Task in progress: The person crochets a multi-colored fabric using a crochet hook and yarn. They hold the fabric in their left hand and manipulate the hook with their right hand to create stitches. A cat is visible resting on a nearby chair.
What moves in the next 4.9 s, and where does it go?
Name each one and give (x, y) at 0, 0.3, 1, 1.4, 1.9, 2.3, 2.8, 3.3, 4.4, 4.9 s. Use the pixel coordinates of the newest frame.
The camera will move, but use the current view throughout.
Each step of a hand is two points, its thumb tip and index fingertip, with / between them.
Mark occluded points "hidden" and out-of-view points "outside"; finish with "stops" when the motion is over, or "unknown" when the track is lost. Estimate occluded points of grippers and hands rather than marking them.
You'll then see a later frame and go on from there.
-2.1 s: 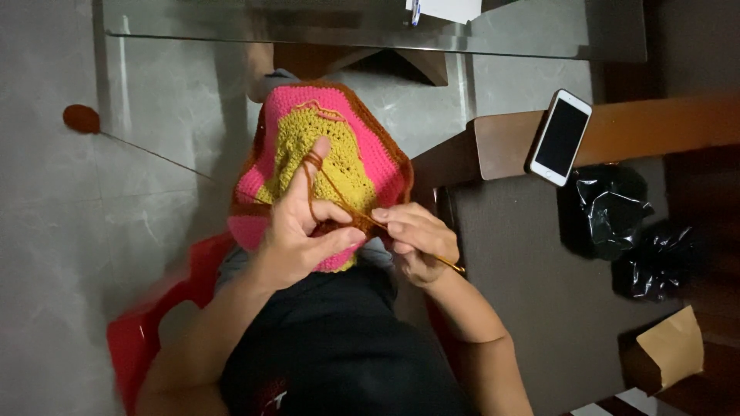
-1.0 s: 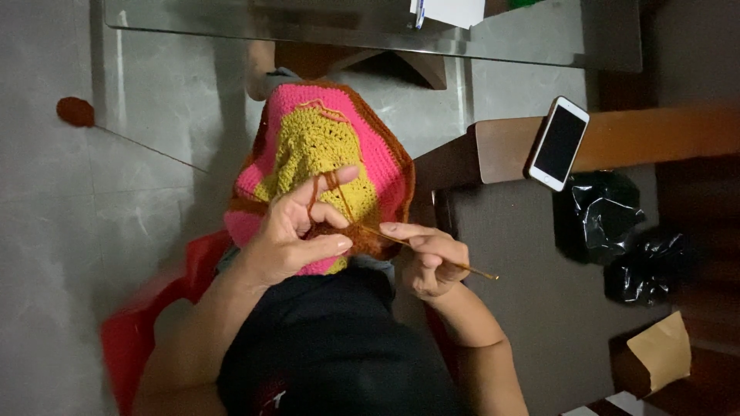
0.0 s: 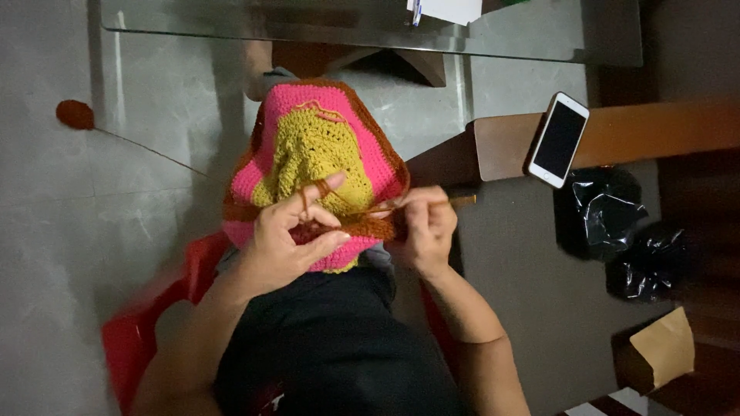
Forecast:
gold crochet hook: (410, 207) (384, 226) (414, 223) (377, 260) (426, 257) (409, 223) (418, 211) (407, 243) (429, 236) (396, 242)
left hand: (348, 242)/(346, 182) (352, 240)/(338, 175) (344, 241)/(344, 185) (345, 225)/(337, 174) (347, 238)/(347, 200) (360, 237)/(363, 207) (315, 233)/(318, 229) (370, 233)/(295, 141) (361, 232)/(328, 150) (371, 237)/(323, 148)
right hand: (416, 202)/(400, 207) (387, 236)/(382, 226) (424, 219)/(405, 223) (364, 256)/(366, 248) (434, 268)/(402, 255) (419, 219)/(400, 219) (426, 201)/(410, 209) (412, 249)/(396, 238) (439, 240)/(421, 233) (399, 254)/(384, 232)

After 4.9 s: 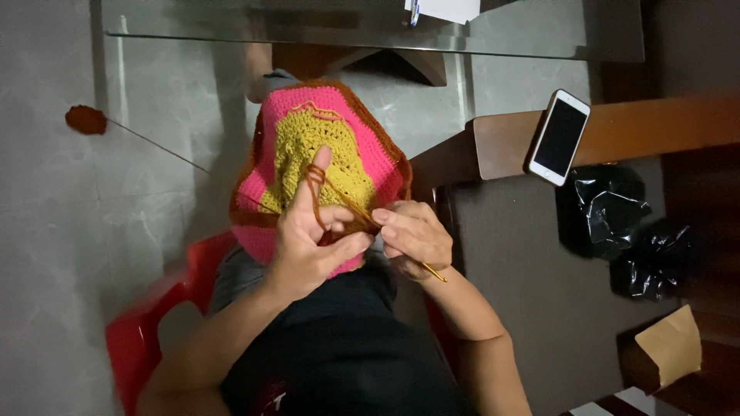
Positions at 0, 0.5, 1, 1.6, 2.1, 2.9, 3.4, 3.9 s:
gold crochet hook: (394, 242) (397, 246) (425, 247) (431, 245) (420, 229) (403, 236) (416, 215) (390, 262)
left hand: (369, 237)/(321, 149) (368, 237)/(316, 151) (354, 253)/(335, 155) (358, 270)/(363, 178) (365, 253)/(344, 161) (356, 255)/(341, 173) (347, 245)/(340, 171) (364, 250)/(352, 180)
right hand: (397, 254)/(382, 231) (385, 251)/(382, 232) (430, 253)/(412, 244) (444, 249)/(423, 243) (433, 231)/(412, 226) (399, 245)/(381, 229) (436, 211)/(414, 213) (371, 260)/(372, 254)

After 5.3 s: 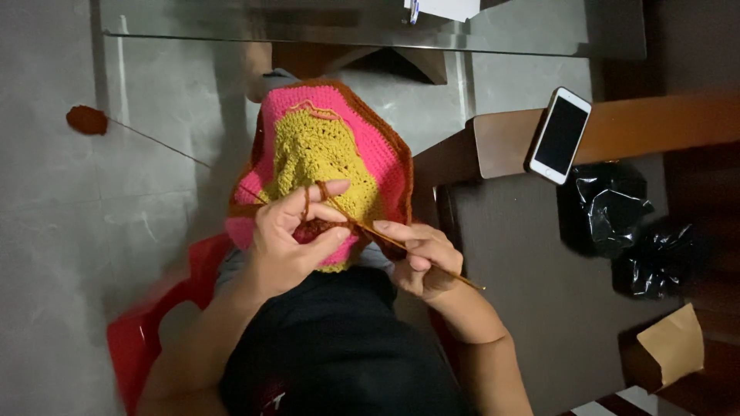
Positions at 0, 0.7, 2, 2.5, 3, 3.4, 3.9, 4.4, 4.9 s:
gold crochet hook: (420, 257) (417, 211) (436, 243) (426, 228) (406, 218) (415, 200) (370, 223) (398, 212) (410, 217)
left hand: (349, 230)/(348, 193) (338, 222)/(332, 229) (345, 245)/(349, 185) (350, 261)/(365, 205) (363, 234)/(349, 171) (314, 231)/(301, 235) (352, 235)/(315, 157) (352, 240)/(333, 166) (341, 228)/(333, 169)
right hand: (421, 266)/(406, 254) (436, 201)/(419, 206) (453, 247)/(431, 244) (443, 226)/(423, 225) (418, 214)/(402, 215) (424, 185)/(409, 196) (377, 242)/(364, 225) (413, 204)/(396, 207) (424, 211)/(406, 221)

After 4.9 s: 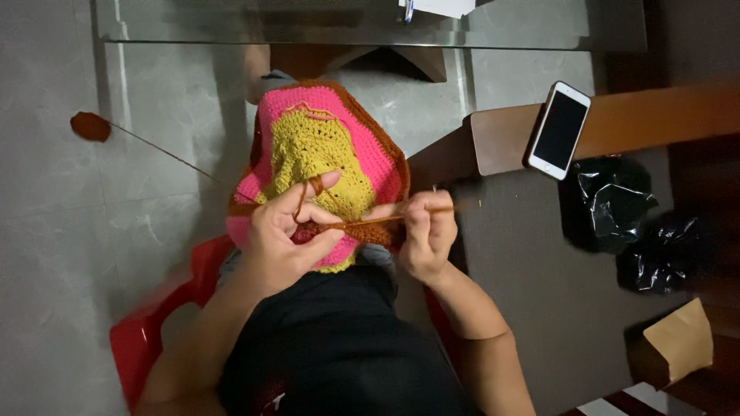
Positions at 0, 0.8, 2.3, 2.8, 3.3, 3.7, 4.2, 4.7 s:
gold crochet hook: (407, 215) (416, 260) (403, 221) (406, 247) (368, 247) (366, 232) (381, 237) (400, 255)
left hand: (339, 228)/(329, 169) (343, 232)/(339, 191) (343, 228)/(318, 164) (345, 239)/(325, 175) (343, 231)/(320, 173) (347, 224)/(297, 146) (343, 226)/(298, 151) (330, 221)/(322, 176)
right hand: (421, 209)/(403, 219) (417, 279)/(397, 266) (410, 211)/(406, 217) (397, 256)/(397, 258) (356, 253)/(360, 253) (356, 246)/(359, 238) (381, 255)/(371, 236) (402, 271)/(389, 255)

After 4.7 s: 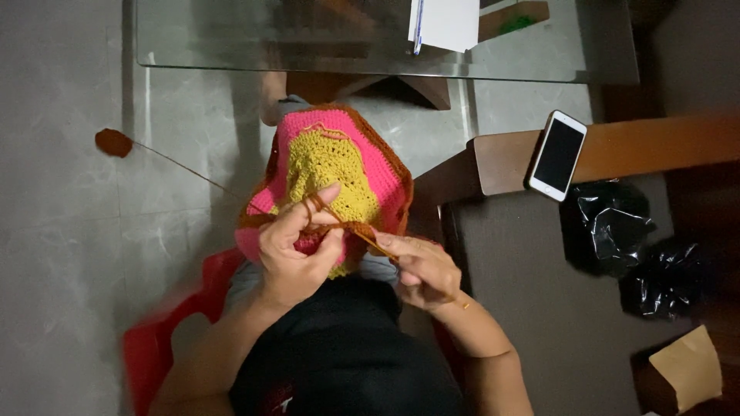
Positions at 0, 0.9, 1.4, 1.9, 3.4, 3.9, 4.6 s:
pink, yellow and brown crocheted fabric: (326, 187) (332, 188) (330, 188) (332, 188) (339, 194) (345, 197) (336, 211)
gold crochet hook: (407, 265) (408, 221) (408, 218) (377, 240) (416, 227) (422, 239) (403, 214)
left hand: (342, 231)/(337, 189) (359, 246)/(361, 212) (357, 268)/(344, 171) (367, 251)/(332, 170) (334, 214)/(311, 203) (345, 234)/(314, 149) (309, 203)/(278, 152)
right hand: (409, 279)/(397, 265) (400, 215)/(390, 219) (420, 208)/(404, 212) (375, 259)/(377, 254) (435, 216)/(415, 226) (444, 226)/(420, 238) (420, 199)/(405, 209)

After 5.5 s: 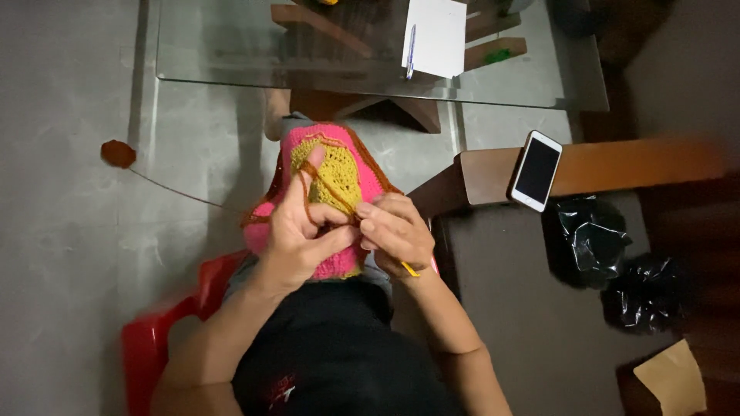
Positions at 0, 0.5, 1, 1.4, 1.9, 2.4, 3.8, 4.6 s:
gold crochet hook: (376, 235) (413, 245) (418, 226) (391, 203) (367, 230) (393, 209) (411, 205) (362, 247)
left hand: (355, 235)/(317, 152) (344, 247)/(334, 166) (333, 252)/(351, 189) (358, 221)/(335, 161) (348, 230)/(329, 166) (348, 237)/(346, 201) (345, 240)/(322, 159) (337, 232)/(306, 159)
right hand: (359, 242)/(357, 226) (419, 256)/(400, 241) (444, 222)/(422, 221) (404, 193)/(388, 199) (361, 236)/(357, 222) (417, 194)/(401, 196) (423, 189)/(406, 198) (352, 253)/(350, 249)

